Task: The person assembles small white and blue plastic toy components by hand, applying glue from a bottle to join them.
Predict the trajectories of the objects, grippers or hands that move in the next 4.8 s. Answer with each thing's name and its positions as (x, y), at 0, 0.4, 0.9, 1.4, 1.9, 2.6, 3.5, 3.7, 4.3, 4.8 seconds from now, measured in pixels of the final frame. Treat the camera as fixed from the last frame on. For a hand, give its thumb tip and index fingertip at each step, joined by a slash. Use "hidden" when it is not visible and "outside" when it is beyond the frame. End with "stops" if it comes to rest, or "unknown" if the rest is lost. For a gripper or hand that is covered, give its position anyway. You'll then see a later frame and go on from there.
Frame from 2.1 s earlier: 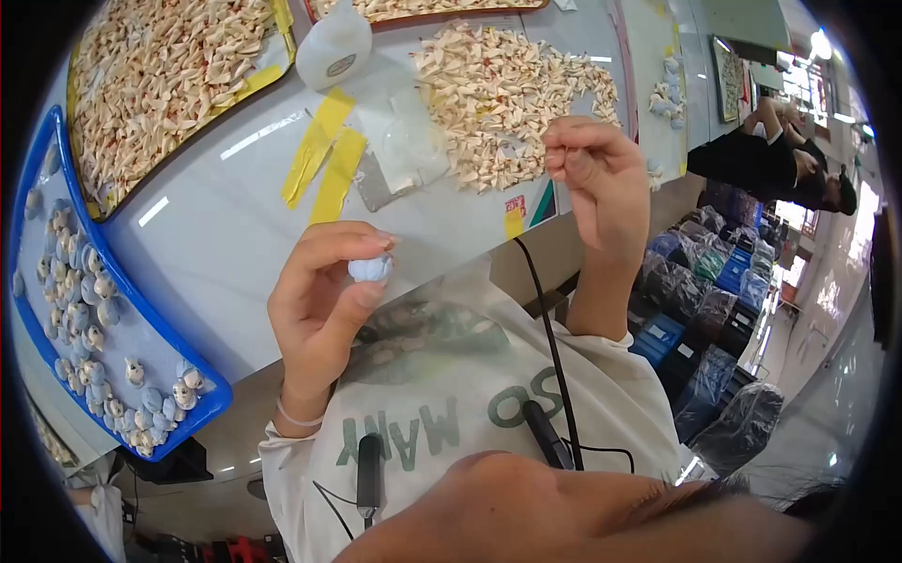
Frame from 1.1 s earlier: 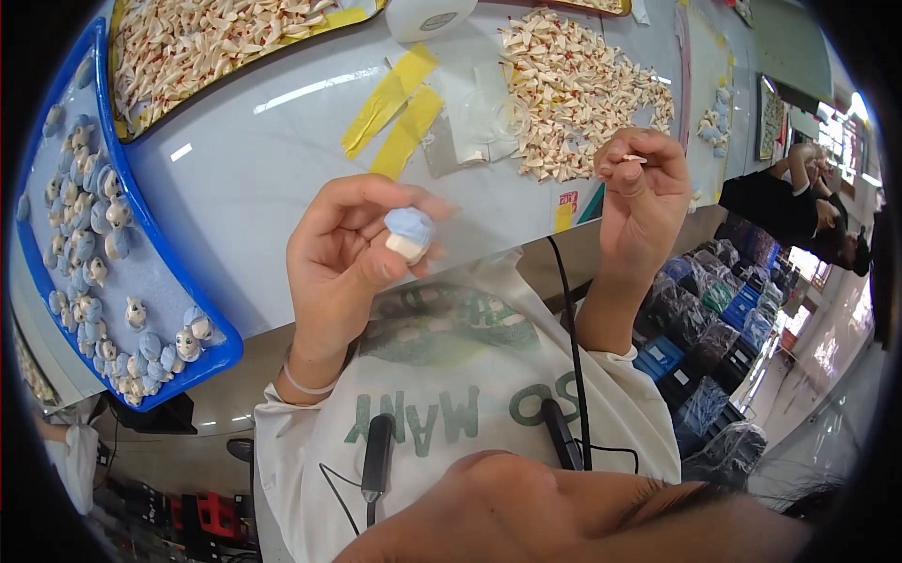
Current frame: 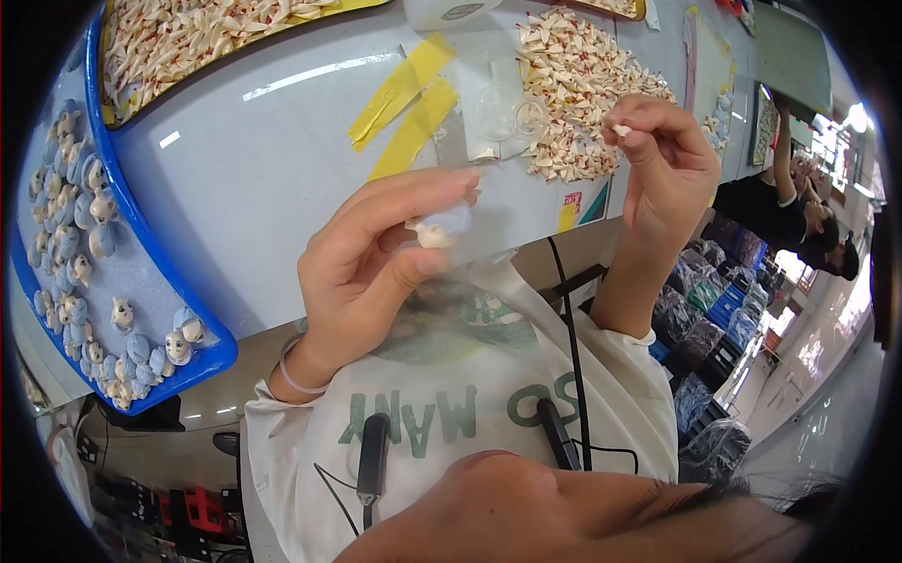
blue and white toy head: (443, 227) (447, 235) (442, 233) (439, 245) (443, 255) (437, 237) (434, 233) (435, 233) (419, 227) (404, 223)
small cream toy ear: (622, 131) (538, 124) (538, 115) (454, 250) (452, 244) (449, 236) (449, 236) (450, 236) (396, 244) (372, 236)
small cream toy ear: hidden hidden hidden hidden hidden hidden (617, 86) (643, 119) (621, 164) (596, 163)
left hand: (444, 269)/(451, 188) (451, 265)/(456, 194) (460, 276)/(452, 191) (456, 276)/(437, 215) (453, 263)/(448, 225) (460, 262)/(439, 209) (449, 260)/(434, 203) (450, 259)/(436, 204) (449, 262)/(420, 202) (434, 279)/(394, 186)
right hand: (627, 128)/(638, 109) (563, 116)/(557, 95) (562, 110)/(563, 91) (472, 238)/(484, 228) (482, 241)/(490, 247) (584, 84)/(581, 69) (622, 94)/(618, 76) (643, 120)/(643, 101) (625, 181)/(621, 158) (610, 165)/(592, 139)

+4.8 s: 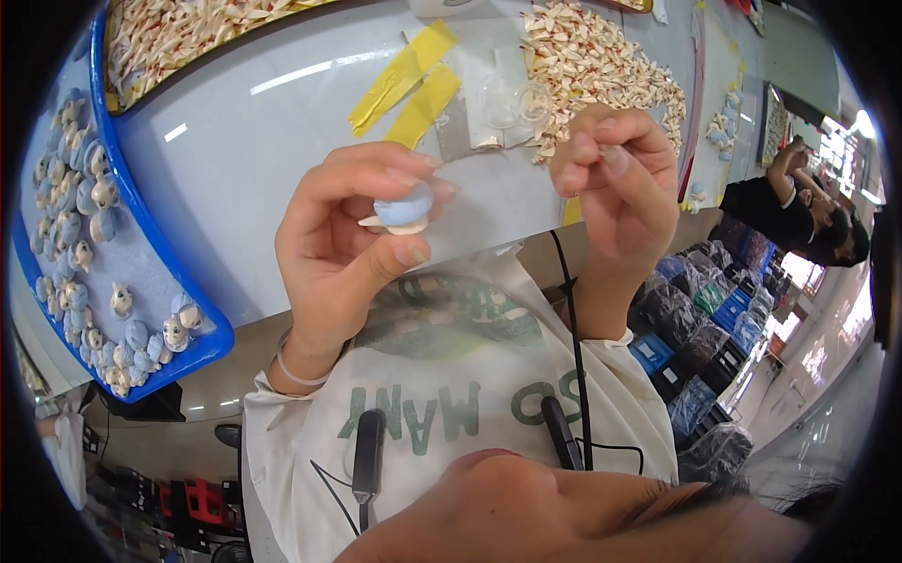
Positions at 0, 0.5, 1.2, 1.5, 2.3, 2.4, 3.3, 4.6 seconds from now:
blue and white toy head: (403, 208) (371, 200) (406, 220) (405, 222) (426, 252) (428, 256) (498, 256) hidden
small cream toy ear: (371, 221) (347, 207) hidden hidden hidden hidden hidden hidden
small cream toy ear: (602, 152) (614, 125) (527, 107) (527, 99) (453, 244) (454, 248) hidden hidden
left hand: (433, 266)/(394, 171) (361, 243)/(357, 150) (400, 283)/(403, 194) (409, 269)/(393, 184) (436, 284)/(420, 226) (440, 292)/(425, 230) (485, 301)/(479, 260) (114, 250)/(95, 226)
right hand: (616, 154)/(597, 127) (621, 134)/(618, 108) (555, 110)/(555, 92) (549, 108)/(553, 88) (441, 256)/(472, 241) (443, 261)/(468, 244) (517, 292)/(523, 216) (680, 110)/(682, 105)

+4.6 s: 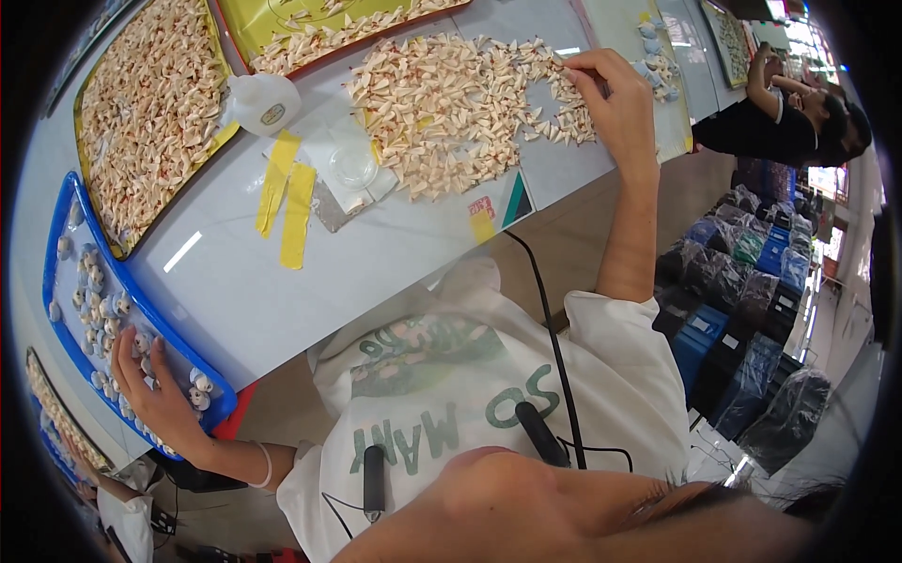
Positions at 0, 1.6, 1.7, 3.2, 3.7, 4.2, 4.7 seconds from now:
blue and white toy head: hidden (316, 285) (315, 285) (335, 287) (332, 295) (352, 297) (365, 299)
small cream toy ear: hidden (536, 138) (537, 138) (389, 155) (360, 155) (361, 300) hidden
left hand: (147, 345)/(130, 331) (328, 312)/(312, 262) (325, 315)/(310, 262) (330, 314)/(337, 260) (342, 335)/(338, 265) (376, 314)/(342, 271) (382, 300)/(351, 274)
right hand: (575, 73)/(576, 65) (524, 150)/(534, 126) (526, 152)/(537, 128) (404, 145)/(388, 133) (379, 151)/(370, 136) (370, 309)/(360, 283) (377, 295)/(373, 288)

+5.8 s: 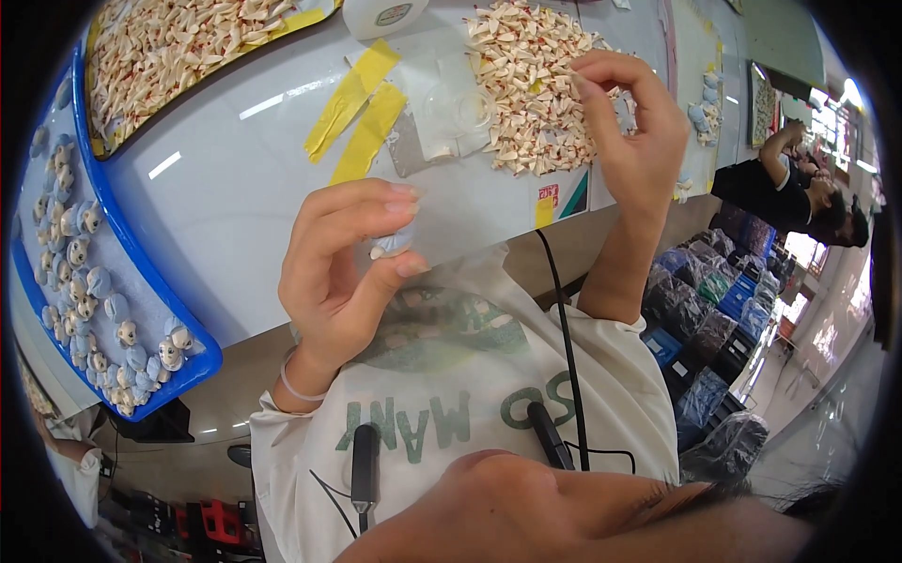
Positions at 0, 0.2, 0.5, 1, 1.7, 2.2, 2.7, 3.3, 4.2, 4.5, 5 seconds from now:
blue and white toy head: (393, 241) (393, 244) (394, 240) (407, 242) (390, 226) (387, 236) (394, 244) (462, 244) hidden hidden hidden
small cream toy ear: (574, 75) (597, 87) (614, 103) (556, 106) (492, 110) (433, 243) (423, 240) hidden hidden hidden hidden
blue and white toy head: hidden hidden hidden hidden hidden hidden hidden hidden hidden (138, 318) (120, 329)
left hand: (421, 259)/(402, 215) (421, 261)/(402, 216) (423, 266)/(398, 218) (428, 268)/(414, 214) (400, 266)/(389, 189) (390, 278)/(378, 197) (400, 286)/(384, 212) (455, 277)/(437, 225) (139, 329)/(103, 289) (141, 318)/(128, 292) (120, 346)/(109, 324)
right hand: (583, 87)/(584, 79) (606, 94)/(612, 77) (618, 119)/(625, 90) (564, 112)/(570, 93) (524, 102)/(511, 90) (447, 248)/(453, 222) (431, 232)/(445, 236) (479, 258)/(484, 162) (652, 93)/(653, 77) (650, 94)/(651, 87) (659, 94)/(661, 88)

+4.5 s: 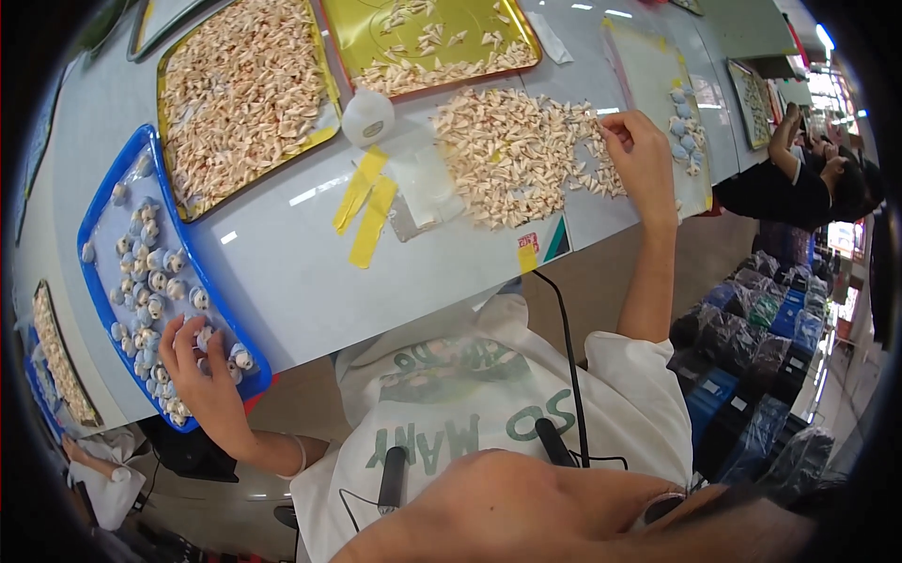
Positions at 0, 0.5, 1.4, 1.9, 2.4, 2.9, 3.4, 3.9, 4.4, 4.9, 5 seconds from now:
blue and white toy head: (206, 339) (192, 337) (407, 283) (397, 277) (395, 280) (406, 276) (408, 285) (422, 301) (404, 280) stops
small cream toy ear: hidden hidden hidden (612, 149) (466, 170) (455, 180) (424, 288) (430, 296) (408, 287) stops
small cream toy ear: hidden hidden hidden hidden hidden hidden hidden hidden (489, 176) (519, 165) (518, 171)
left hand: (208, 340)/(200, 318) (190, 349)/(184, 332) (418, 297)/(403, 268) (403, 298)/(393, 255) (395, 299)/(393, 254) (404, 300)/(412, 256) (427, 311)/(407, 259) (431, 305)/(413, 276) (427, 298)/(397, 261) stops
right hand: (612, 132)/(612, 125) (619, 130)/(621, 123) (622, 129)/(617, 107) (616, 147)/(615, 134) (478, 166)/(476, 156) (467, 175)/(460, 162) (429, 298)/(433, 272) (447, 285)/(443, 273) (506, 177)/(506, 169) (530, 171)/(530, 166) (531, 175)/(528, 167)

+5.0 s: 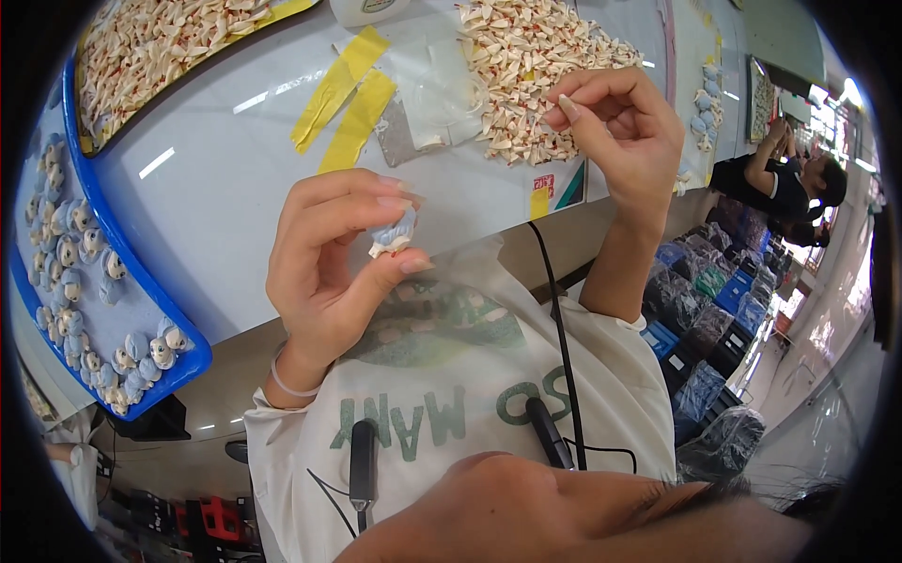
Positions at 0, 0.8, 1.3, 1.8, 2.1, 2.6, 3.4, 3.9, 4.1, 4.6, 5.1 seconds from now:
blue and white toy head: (393, 231) (366, 230) (382, 239) (378, 233) (396, 249) (421, 259) (414, 266) (420, 258) (436, 252) hidden hidden
small cream toy ear: (399, 243) (333, 235) hidden hidden hidden hidden hidden hidden hidden hidden hidden
small cream toy ear: (561, 100) (573, 66) (478, 98) (434, 247) (418, 245) (441, 255) (442, 250) (441, 241) hidden hidden hidden
left hand: (419, 256)/(389, 205) (381, 288)/(356, 176) (388, 286)/(380, 202) (388, 279)/(373, 201) (409, 284)/(390, 212) (435, 275)/(422, 230) (431, 296)/(412, 237) (437, 282)/(417, 231) (448, 282)/(440, 253) (106, 378)/(78, 353) (131, 316)/(103, 279)
right hand: (576, 110)/(575, 100) (575, 64)/(577, 47) (504, 90)/(505, 74) (438, 252)/(450, 213) (429, 254)/(442, 231) (443, 255)/(468, 238) (441, 261)/(459, 233) (441, 245)/(456, 221) (452, 292)/(444, 210) (698, 151)/(720, 142) (633, 125)/(638, 104)

